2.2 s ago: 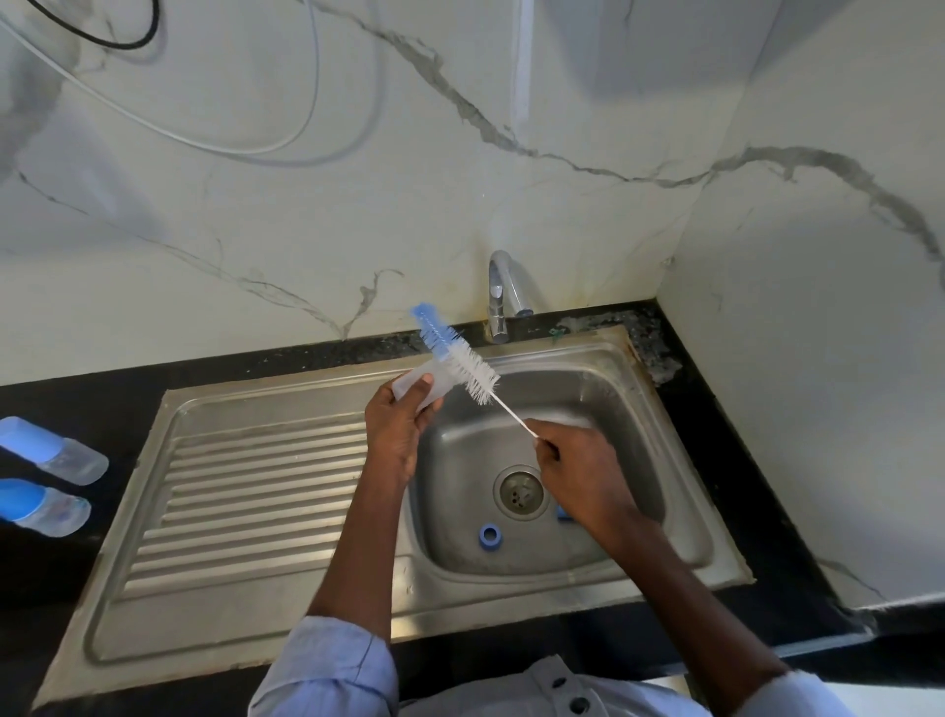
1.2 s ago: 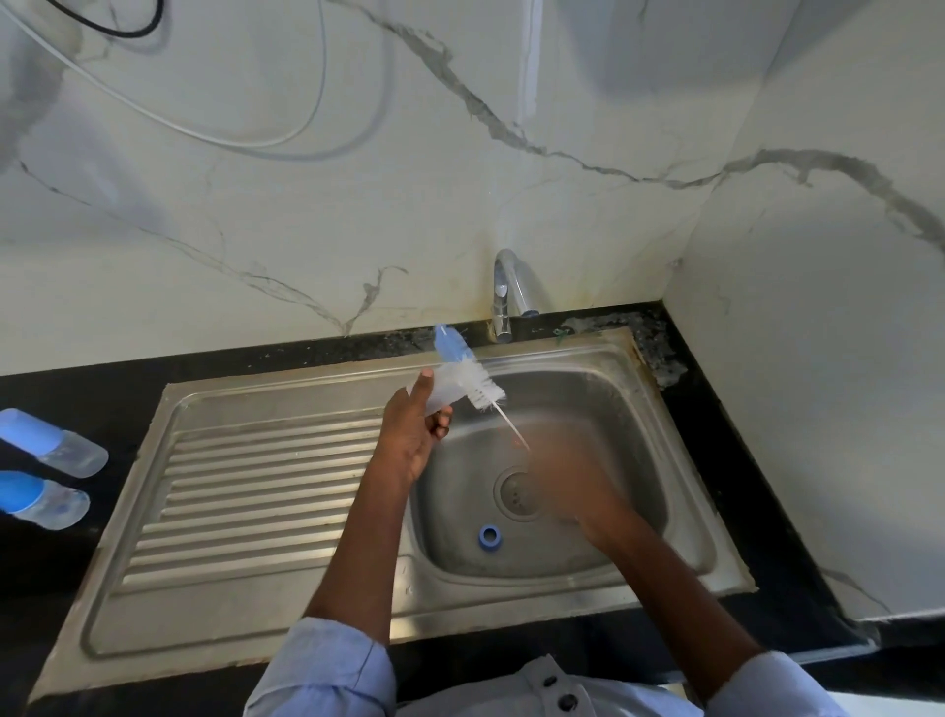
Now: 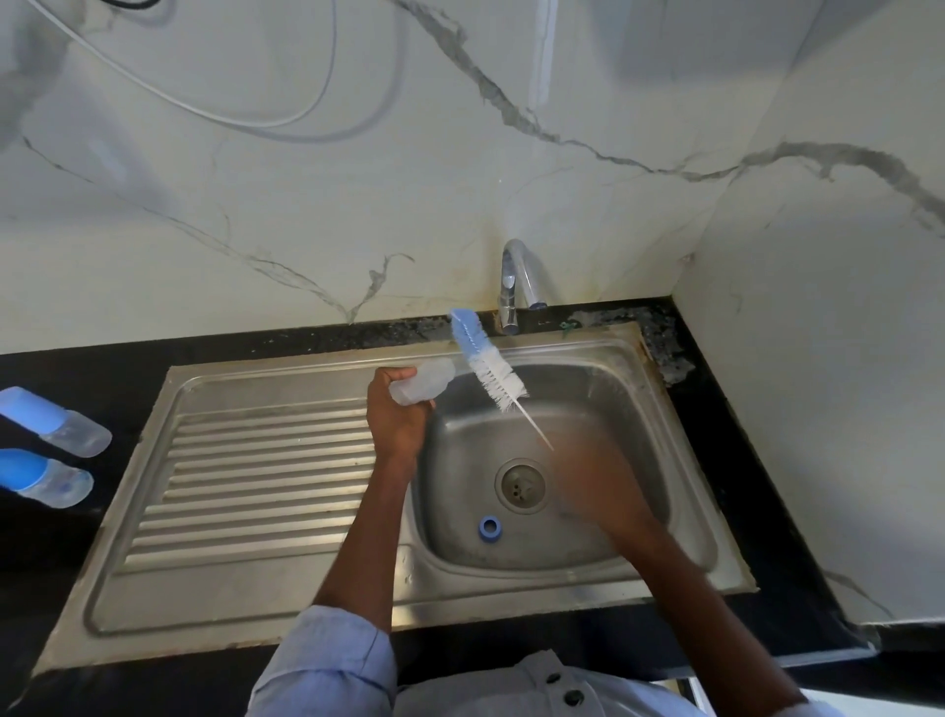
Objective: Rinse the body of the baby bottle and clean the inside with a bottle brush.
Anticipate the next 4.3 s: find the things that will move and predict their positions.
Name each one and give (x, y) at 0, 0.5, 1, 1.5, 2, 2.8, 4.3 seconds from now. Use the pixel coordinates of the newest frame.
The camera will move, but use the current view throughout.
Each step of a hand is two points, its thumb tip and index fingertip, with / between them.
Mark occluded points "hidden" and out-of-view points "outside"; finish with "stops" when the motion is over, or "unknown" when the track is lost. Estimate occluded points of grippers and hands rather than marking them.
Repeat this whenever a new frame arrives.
clear baby bottle body: (422, 383) (442, 393) (457, 385) (418, 384) (430, 383) (438, 376) (552, 402)
blue and white bottle brush: (499, 378) (480, 377) (485, 345) (488, 377) (468, 377) (484, 362) (702, 398)
left hand: (435, 403)/(411, 381) (428, 420)/(436, 389) (459, 396)/(442, 380) (425, 381)/(428, 387) (425, 372)/(436, 376) (441, 364)/(446, 371) (563, 392)/(555, 397)
right hand: (562, 459)/(539, 439) (562, 436)/(549, 434) (551, 420)/(523, 415) (559, 451)/(536, 442) (538, 455)/(512, 434) (546, 444)/(525, 439) (731, 471)/(719, 478)

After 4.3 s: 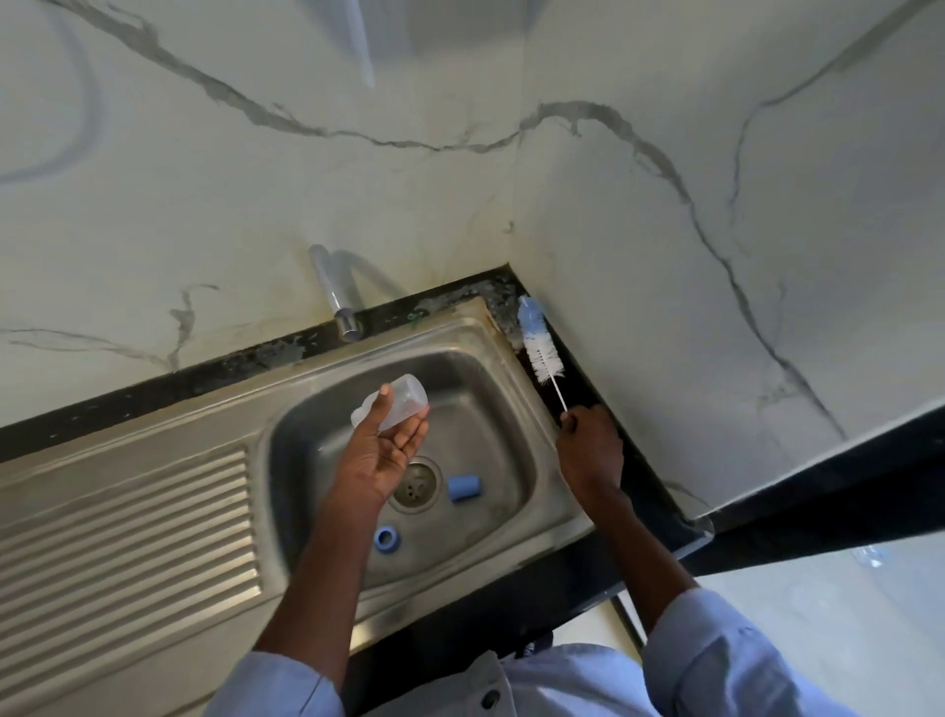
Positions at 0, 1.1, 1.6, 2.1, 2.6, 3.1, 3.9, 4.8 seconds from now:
clear baby bottle body: (391, 404) (365, 407) (365, 365) (368, 359) (355, 365) (366, 385) (369, 369) (358, 346)
chrome tap lever: (332, 297) (332, 297) (332, 297) (323, 311) (308, 318) stops
left hand: (396, 392)/(397, 396) (373, 397)/(358, 396) (355, 378)/(351, 349) (335, 323)/(333, 329) (320, 363)/(335, 370) (323, 368)/(343, 373) (319, 372)/(335, 372) (352, 359)/(343, 352)
right hand: (571, 420)/(565, 428) (409, 379)/(407, 367) (355, 372)/(364, 349) (352, 367)/(367, 343) (347, 383)/(356, 355) (353, 355)/(359, 371) (377, 349)/(376, 355) (371, 353)/(374, 352)

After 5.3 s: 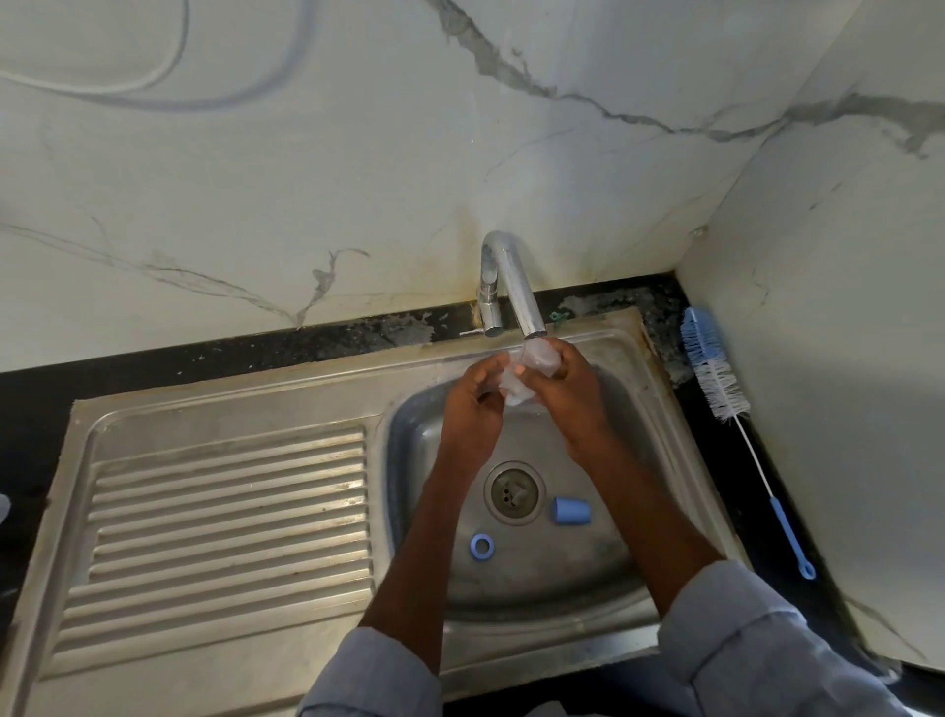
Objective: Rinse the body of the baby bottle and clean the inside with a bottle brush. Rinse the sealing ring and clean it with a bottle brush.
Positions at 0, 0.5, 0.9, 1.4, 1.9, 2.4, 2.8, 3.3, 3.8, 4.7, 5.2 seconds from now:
clear baby bottle body: (529, 370) (516, 360) (505, 368) (558, 373) (546, 442) (461, 478) (201, 501) (117, 484) stops
left hand: (499, 392)/(499, 362) (457, 359)/(461, 356) (443, 320)/(458, 325) (467, 339)/(477, 343) (432, 462)/(440, 461) (298, 566)/(304, 539) (104, 584)/(83, 545) (116, 585)/(88, 554) (116, 583)/(89, 554) (427, 539)/(439, 505) (442, 551)/(441, 518)
right hand: (519, 368)/(534, 345) (500, 381)/(508, 342) (517, 358)/(522, 339) (541, 392)/(578, 344) (533, 452)/(560, 402) (445, 504)/(461, 444) (178, 532)/(190, 474) (86, 518)/(103, 462) (82, 523)/(101, 452) (476, 524)/(462, 515) (502, 537)/(507, 517)

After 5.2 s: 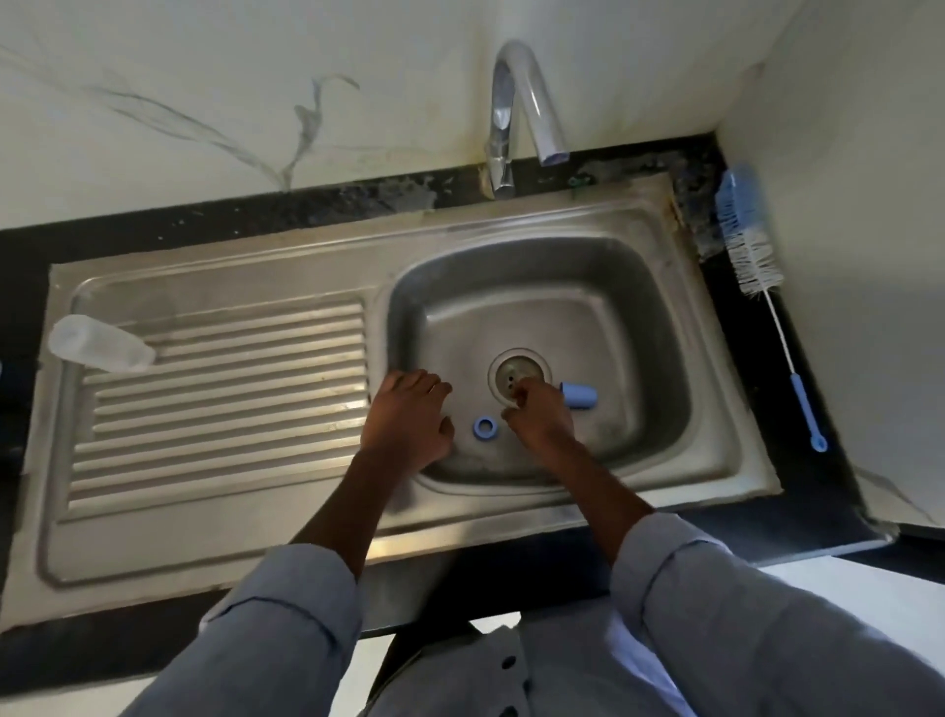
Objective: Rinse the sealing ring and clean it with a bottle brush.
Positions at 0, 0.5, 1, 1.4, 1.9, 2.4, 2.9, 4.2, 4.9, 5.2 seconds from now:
blue sealing ring: (484, 429) (476, 425) (517, 338) (554, 246) (536, 213) (534, 216) (529, 205) (574, 272) (634, 302) (659, 307)
chrome tap lever: (499, 142) (499, 142) (499, 142) (499, 142) (483, 154) (512, 133) stops
left hand: (445, 422)/(444, 393) (446, 415)/(443, 394) (452, 393)/(455, 366) (499, 215)/(486, 214) (489, 173)/(483, 184) (467, 202)/(477, 218) (467, 186)/(481, 198) (527, 270)/(529, 268) (650, 301)/(652, 291) (672, 295)/(665, 301)
right hand: (506, 413)/(512, 396) (484, 430)/(477, 413) (514, 361)/(525, 330) (545, 274)/(561, 234) (527, 238)/(541, 197) (546, 201)/(513, 230) (541, 201)/(521, 202) (562, 288)/(593, 224) (779, 355)/(797, 332) (779, 379)/(790, 360)

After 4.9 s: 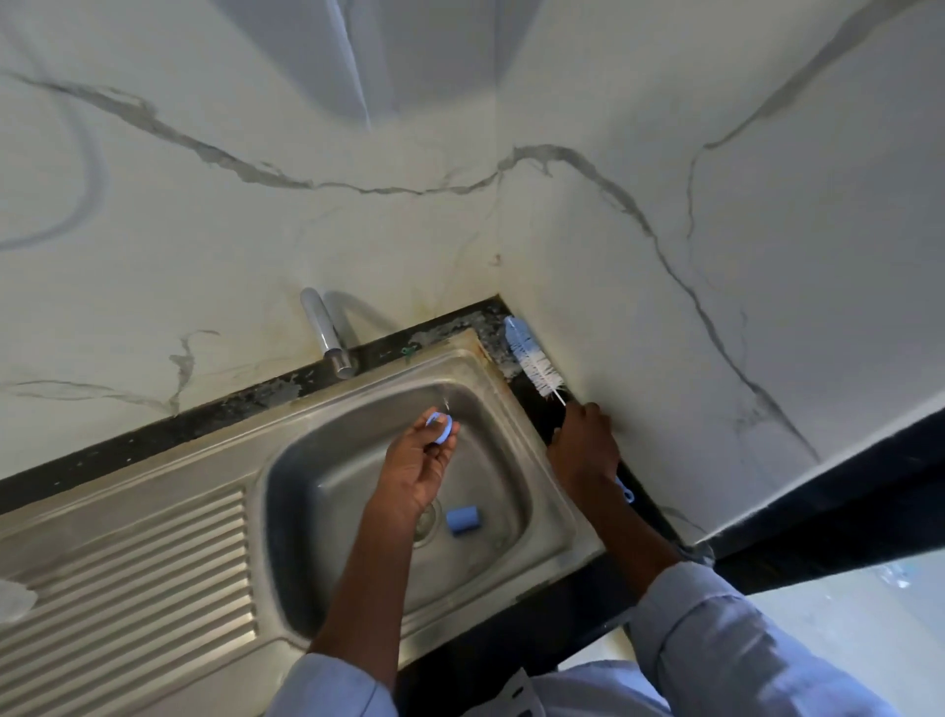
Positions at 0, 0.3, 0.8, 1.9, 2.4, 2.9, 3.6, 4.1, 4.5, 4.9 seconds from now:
blue and white bottle brush: (542, 373) (539, 378) (439, 418) (347, 452) (348, 453) (351, 454) (327, 467) (361, 447) (298, 442) (311, 436)
blue sealing ring: (439, 427) (459, 426) (321, 441) (273, 457) (278, 459) (265, 445) (229, 454) (193, 475) (273, 457) (270, 450)
left hand: (446, 424)/(446, 416) (456, 415)/(460, 420) (306, 430)/(329, 441) (268, 453)/(282, 454) (274, 453)/(281, 454) (270, 452)/(273, 444) (227, 457)/(225, 456) (197, 476)/(179, 481) (248, 458)/(265, 447) (250, 453)/(266, 440)
right hand: (561, 436)/(569, 415) (576, 453)/(579, 436) (508, 450)/(507, 446) (415, 467)/(412, 462) (416, 460)/(413, 456) (416, 462)/(418, 463) (398, 478)/(396, 489) (432, 457)/(432, 469) (372, 461)/(354, 452) (376, 458)/(358, 447)

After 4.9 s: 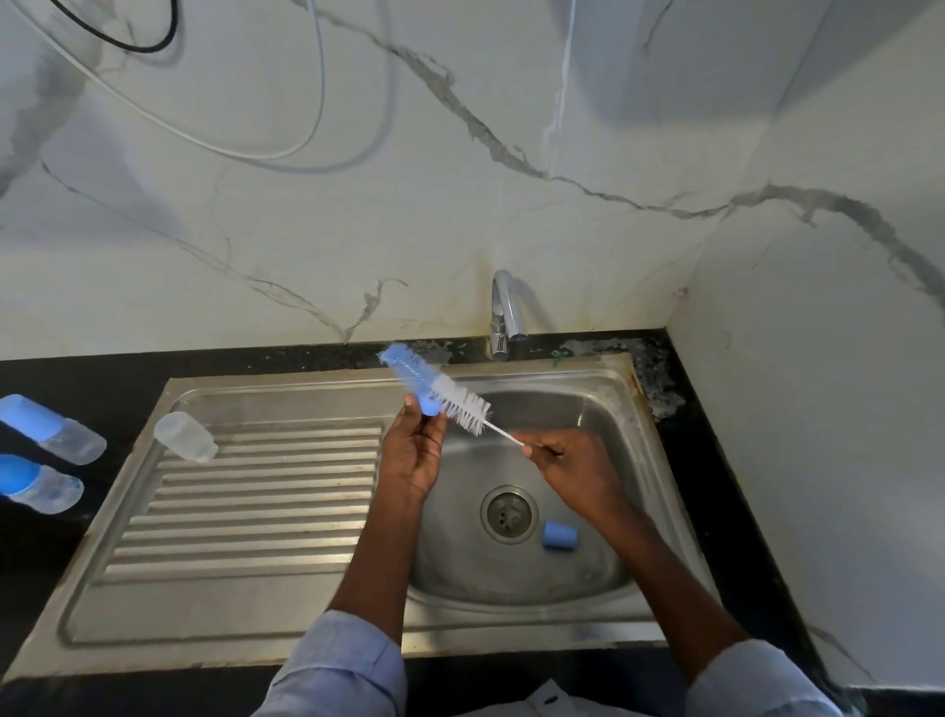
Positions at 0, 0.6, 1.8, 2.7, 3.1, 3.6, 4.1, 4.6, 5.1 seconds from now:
blue and white bottle brush: (462, 405) (469, 395) (487, 394) (485, 402) (481, 402) (480, 407) (487, 403) (472, 404) (479, 399)
blue sealing ring: (430, 405) (458, 413) (457, 401) (455, 410) (455, 408) (456, 413) (451, 404) (451, 408) (464, 415)
left hand: (415, 402)/(428, 395) (444, 406)/(449, 401) (457, 418)/(455, 400) (446, 413)/(455, 408) (447, 419)/(454, 409) (445, 417)/(458, 412) (442, 414)/(454, 405) (444, 413)/(453, 411) (459, 414)/(468, 410)
right hand: (526, 450)/(512, 433) (531, 444)/(517, 426) (545, 443)/(530, 424) (545, 448)/(526, 430) (544, 447)/(528, 428) (542, 445)/(525, 429) (537, 454)/(521, 453) (524, 461)/(511, 454) (539, 467)/(527, 449)

